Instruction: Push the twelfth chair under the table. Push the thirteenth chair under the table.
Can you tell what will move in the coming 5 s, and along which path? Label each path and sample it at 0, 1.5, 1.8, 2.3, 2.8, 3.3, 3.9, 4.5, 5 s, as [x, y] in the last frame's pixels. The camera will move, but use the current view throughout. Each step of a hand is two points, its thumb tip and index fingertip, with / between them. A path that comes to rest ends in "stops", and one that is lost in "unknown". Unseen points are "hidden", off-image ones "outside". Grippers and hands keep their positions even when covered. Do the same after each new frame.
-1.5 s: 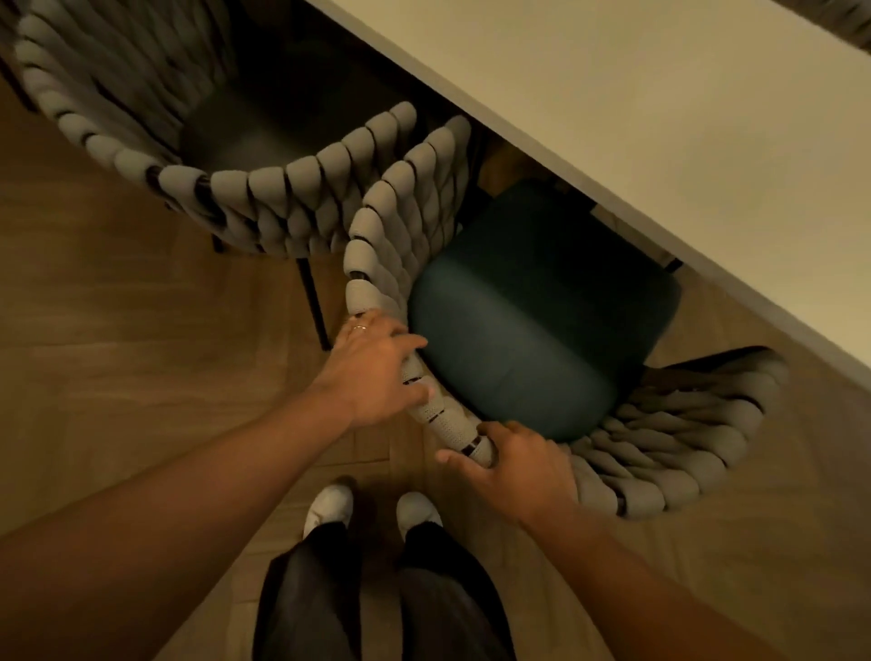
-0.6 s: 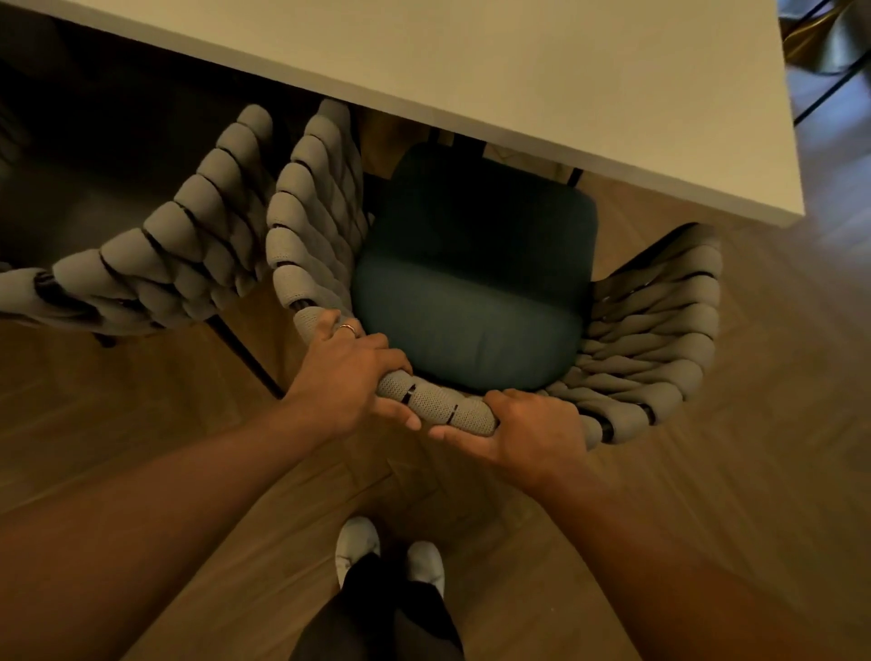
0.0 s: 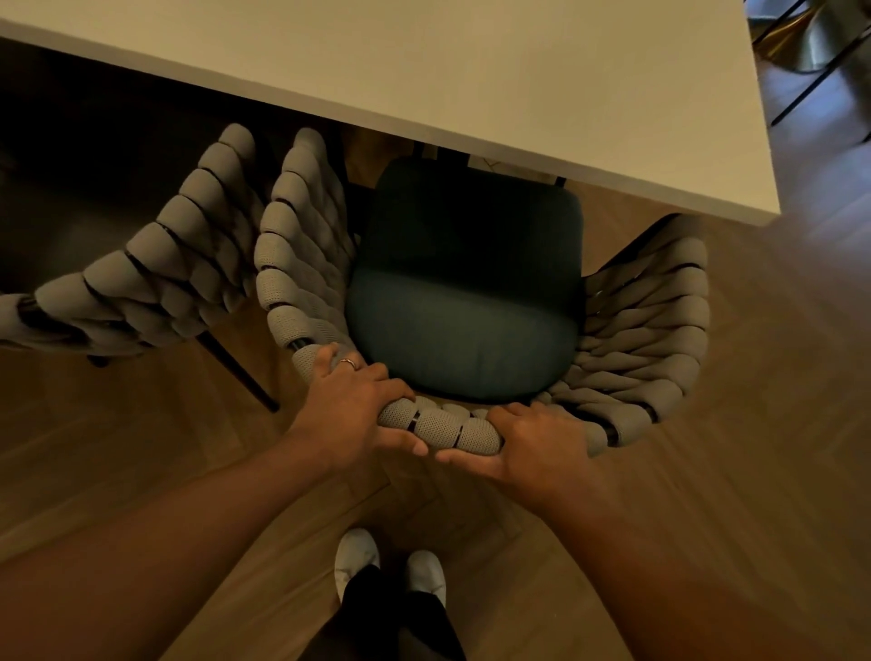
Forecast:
woven grey chair with teal seat: [463, 303] [485, 302] stops
woven grey chair with dark grey seat: [95, 225] [95, 225] [95, 225] [95, 225] [87, 211] [100, 221] [105, 221] [114, 218] [122, 223]
left hand: [433, 444]/[415, 395] [207, 434]/[212, 405] outside/[10, 416] outside outside outside outside outside outside
right hand: [443, 457]/[484, 425] [262, 418]/[262, 410] [90, 428]/[95, 428] outside outside outside outside outside outside

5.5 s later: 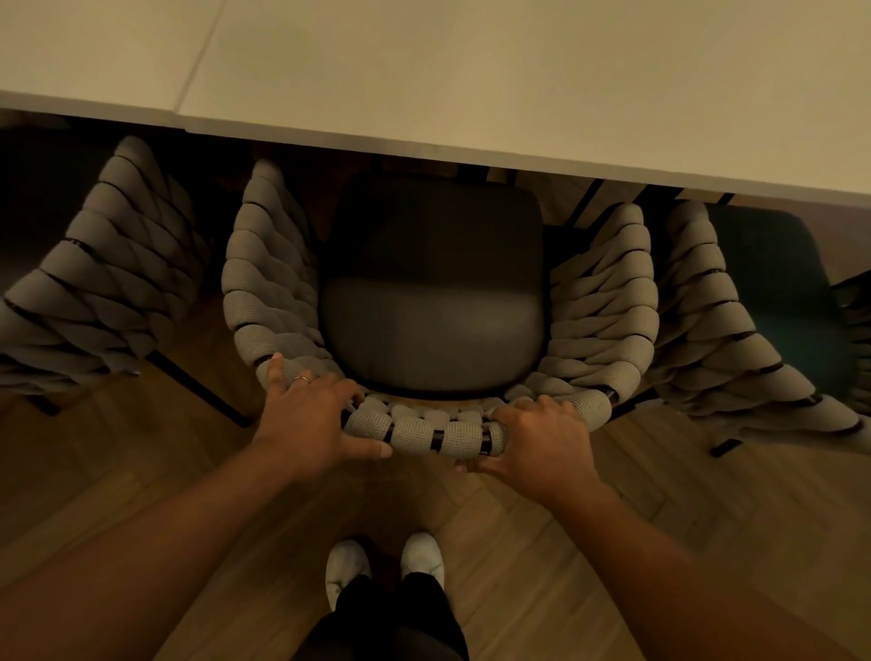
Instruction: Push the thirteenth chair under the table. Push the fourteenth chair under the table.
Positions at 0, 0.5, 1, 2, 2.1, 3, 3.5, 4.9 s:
woven grey chair with dark grey seat: [75, 259] [75, 259] [75, 259] [75, 259] [75, 259] outside outside [14, 270]
left hand: [395, 441]/[369, 396] [346, 399]/[345, 386] [119, 454]/[119, 444] outside outside outside outside outside
right hand: [453, 463]/[494, 426] [413, 416]/[420, 394] [189, 423]/[193, 403] outside outside outside outside outside

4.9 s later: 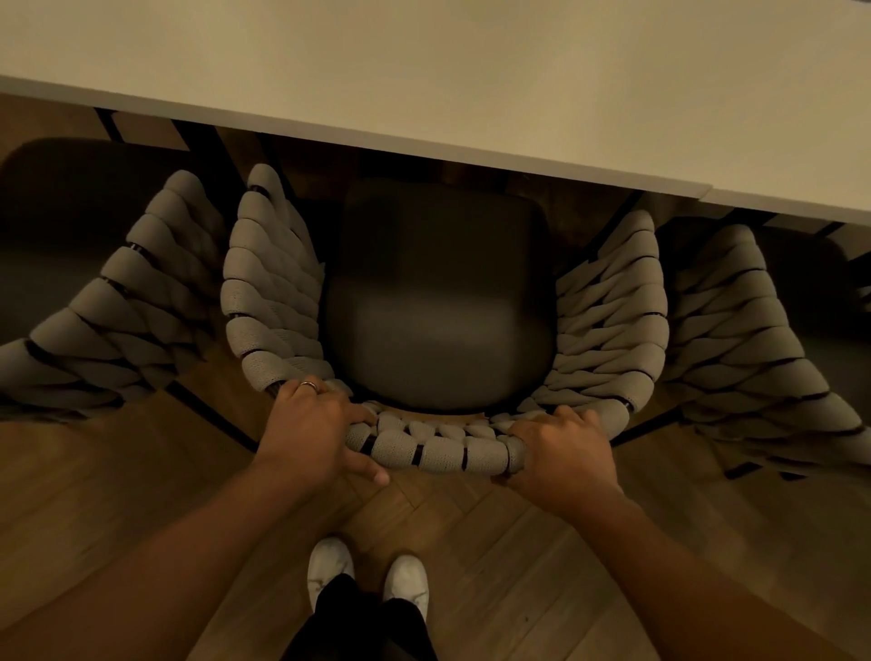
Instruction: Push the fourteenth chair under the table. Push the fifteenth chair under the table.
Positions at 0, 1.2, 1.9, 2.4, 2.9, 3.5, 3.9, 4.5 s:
woven grey chair with dark grey seat: [75, 279] [75, 279] [75, 279] [75, 279] [34, 268] [15, 270] outside outside
left hand: [395, 478]/[385, 403] [301, 431]/[305, 407] outside outside outside outside outside outside
right hand: [489, 475]/[520, 458] [345, 451]/[363, 426] outside/[1, 458] outside outside outside outside outside

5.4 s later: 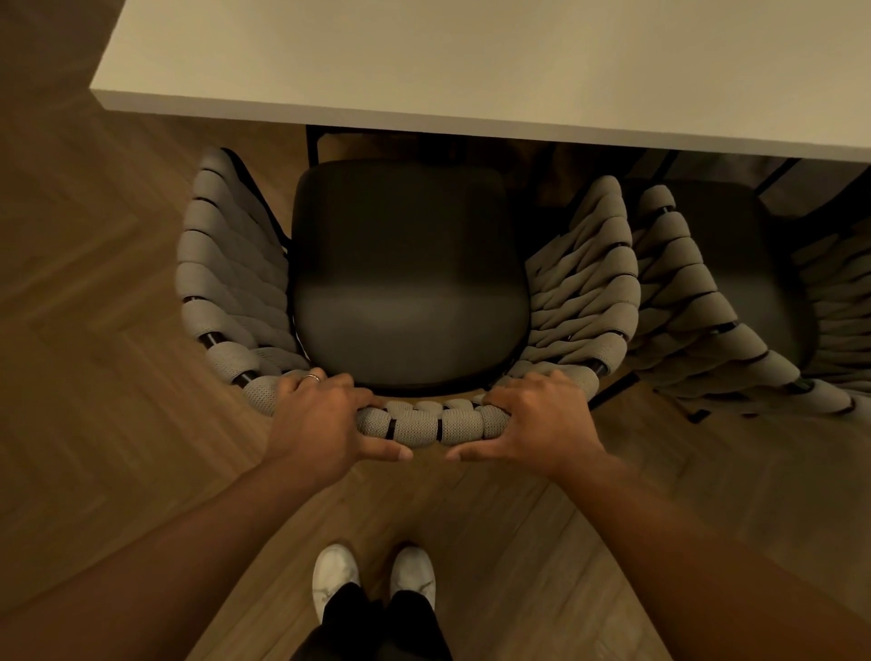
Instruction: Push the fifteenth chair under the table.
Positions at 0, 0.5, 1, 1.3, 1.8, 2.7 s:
left hand: [419, 452]/[387, 398] [415, 451]/[388, 405] [408, 464]/[382, 409] [409, 461]/[379, 414] [393, 455]/[367, 409] [408, 408]/[398, 406]
right hand: [448, 449]/[488, 411] [452, 454]/[481, 404] [442, 469]/[480, 423] [444, 466]/[479, 420] [430, 461]/[468, 413] [476, 394]/[473, 399]

